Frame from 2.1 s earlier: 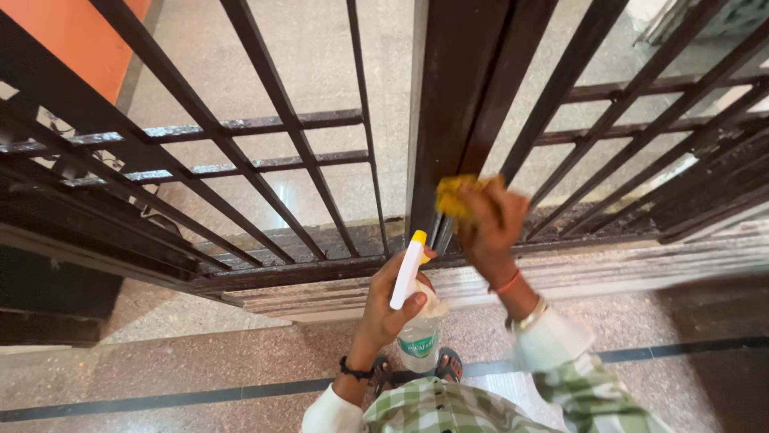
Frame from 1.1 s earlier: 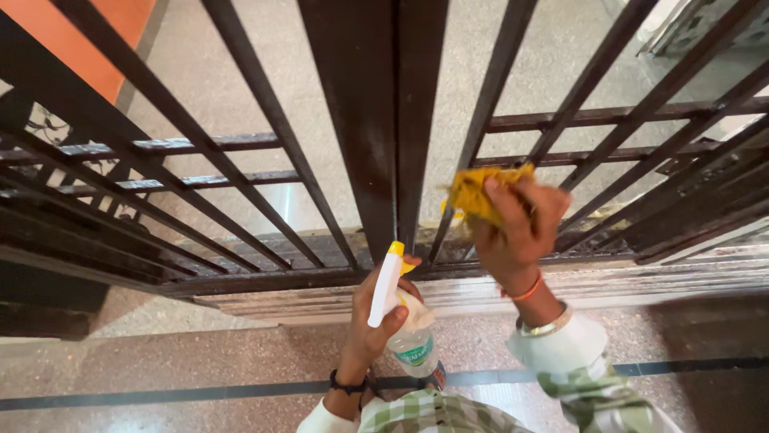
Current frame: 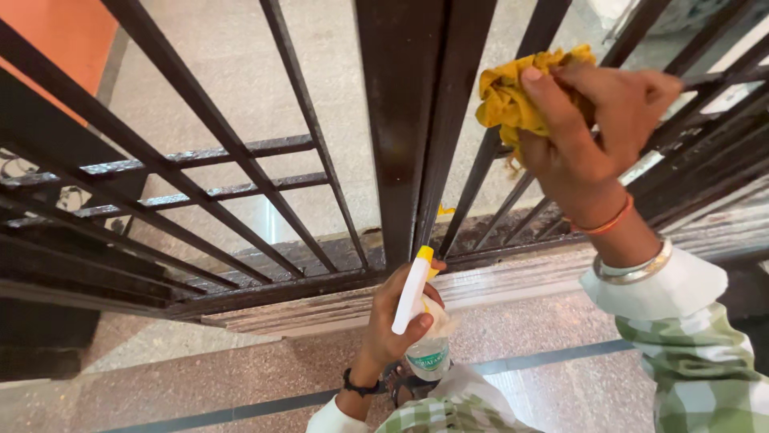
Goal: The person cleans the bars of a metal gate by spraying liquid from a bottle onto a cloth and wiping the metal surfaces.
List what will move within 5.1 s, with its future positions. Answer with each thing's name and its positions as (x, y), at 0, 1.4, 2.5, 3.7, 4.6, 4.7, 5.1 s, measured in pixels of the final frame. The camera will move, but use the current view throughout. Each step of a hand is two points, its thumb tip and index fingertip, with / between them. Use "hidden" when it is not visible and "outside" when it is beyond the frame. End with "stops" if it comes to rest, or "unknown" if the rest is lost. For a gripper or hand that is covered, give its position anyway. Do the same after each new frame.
clear spray bottle with white and yellow nozzle: (423, 320) (453, 321) (453, 328) (439, 318) (438, 330) stops
yellow cloth: (526, 96) (522, 83) (461, 162) (448, 204) (439, 229) (439, 229) (435, 221)
left hand: (432, 316)/(434, 264) (461, 312)/(454, 261) (461, 325)/(452, 269) (446, 315)/(433, 262) (441, 324)/(429, 269) stops
right hand: (542, 99)/(530, 84) (533, 92)/(530, 67) (461, 147)/(486, 103) (462, 183)/(467, 158) (450, 210)/(452, 185) stops

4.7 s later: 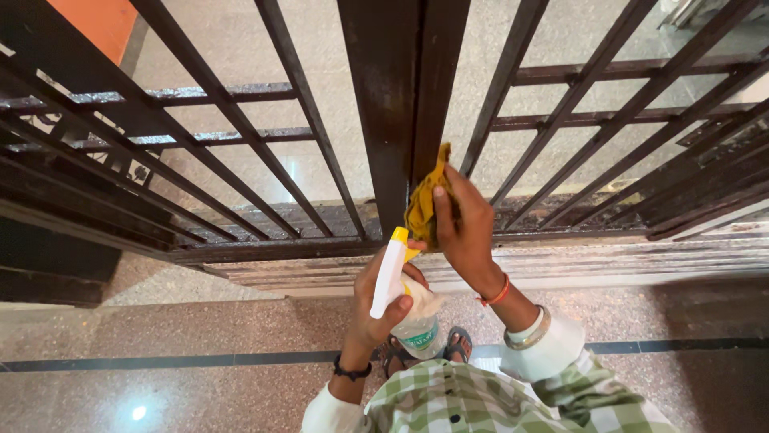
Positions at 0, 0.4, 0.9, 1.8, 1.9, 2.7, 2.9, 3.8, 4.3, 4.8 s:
yellow cloth: (425, 204) (422, 195) (423, 205) (421, 208) (422, 214) (422, 213) (422, 213) (421, 219) (421, 227) (420, 226)
right hand: (438, 188)/(442, 162) (436, 189)/(443, 163) (437, 197)/(442, 172) (431, 211)/(435, 187) (433, 212)/(435, 188) (430, 212)/(435, 187) (433, 216)/(436, 191) (433, 222)/(435, 198) (429, 223)/(435, 199) (428, 228)/(431, 206)

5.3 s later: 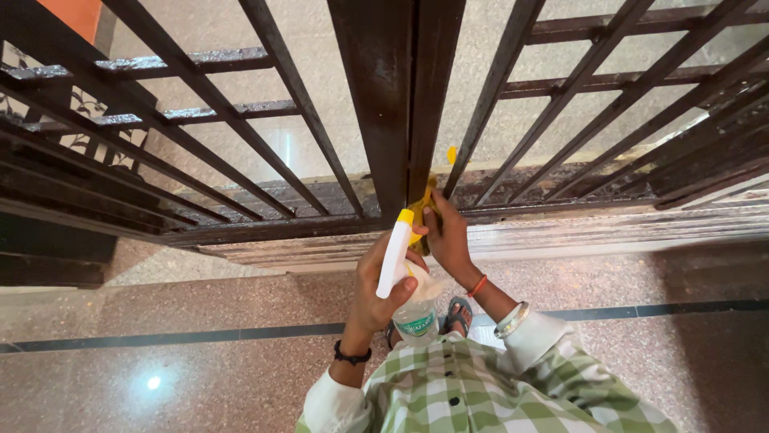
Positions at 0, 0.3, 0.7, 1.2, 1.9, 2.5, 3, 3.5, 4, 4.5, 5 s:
clear spray bottle with white and yellow nozzle: (408, 286) (404, 283) (399, 284) (395, 290) (395, 294) (400, 293) (401, 294) (407, 296) (406, 297) (405, 291) (399, 294)
yellow cloth: (422, 210) (424, 203) (420, 215) (419, 219) (423, 217) (472, 124) (483, 82) (478, 109) (481, 56) (457, 117) (448, 150)
left hand: (416, 278)/(416, 229) (413, 262)/(411, 225) (412, 252)/(411, 227) (407, 257)/(406, 234) (408, 261)/(405, 233) (412, 267)/(413, 235) (416, 270)/(419, 236) (420, 272)/(425, 238) (424, 273)/(428, 238) (417, 270)/(420, 231) (413, 272)/(417, 236)
right hand: (430, 206)/(434, 183) (432, 206)/(436, 182) (430, 207)/(433, 186) (426, 219)/(429, 197) (424, 225)/(428, 196) (467, 161)/(451, 131) (479, 138)/(463, 111) (465, 137)/(457, 110) (471, 103)/(469, 78) (450, 143)/(447, 126) (445, 173)/(438, 156)

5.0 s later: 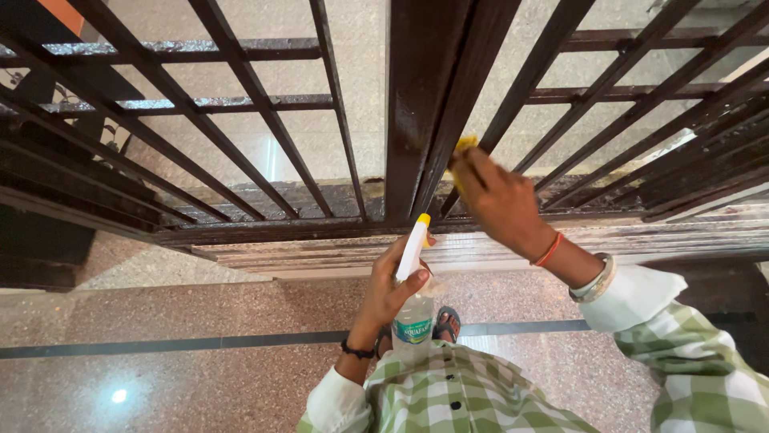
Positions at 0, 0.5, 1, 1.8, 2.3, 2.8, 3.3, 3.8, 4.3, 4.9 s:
clear spray bottle with white and yellow nozzle: (412, 295) (414, 295) (413, 296) (413, 298) (412, 293) (407, 293) (409, 290) (412, 292) (424, 285) (436, 286)
yellow cloth: (463, 154) (467, 143) (452, 174) (452, 175) (444, 188) (438, 198) (438, 197) (435, 206) (548, 170) (541, 161)
left hand: (427, 272)/(429, 237) (429, 273)/(431, 240) (428, 275)/(430, 241) (428, 277)/(430, 244) (426, 266)/(428, 241) (423, 263)/(425, 241) (424, 262)/(426, 240) (427, 265)/(428, 240) (438, 261)/(440, 238) (452, 263)/(456, 237)
right hand: (459, 176)/(453, 160) (466, 188)/(461, 162) (457, 203)/(446, 180) (453, 210)/(444, 188) (450, 219)/(439, 196) (444, 228)/(433, 210) (445, 233)/(432, 208) (446, 240)/(435, 219) (535, 192)/(566, 164) (526, 168)/(563, 163)

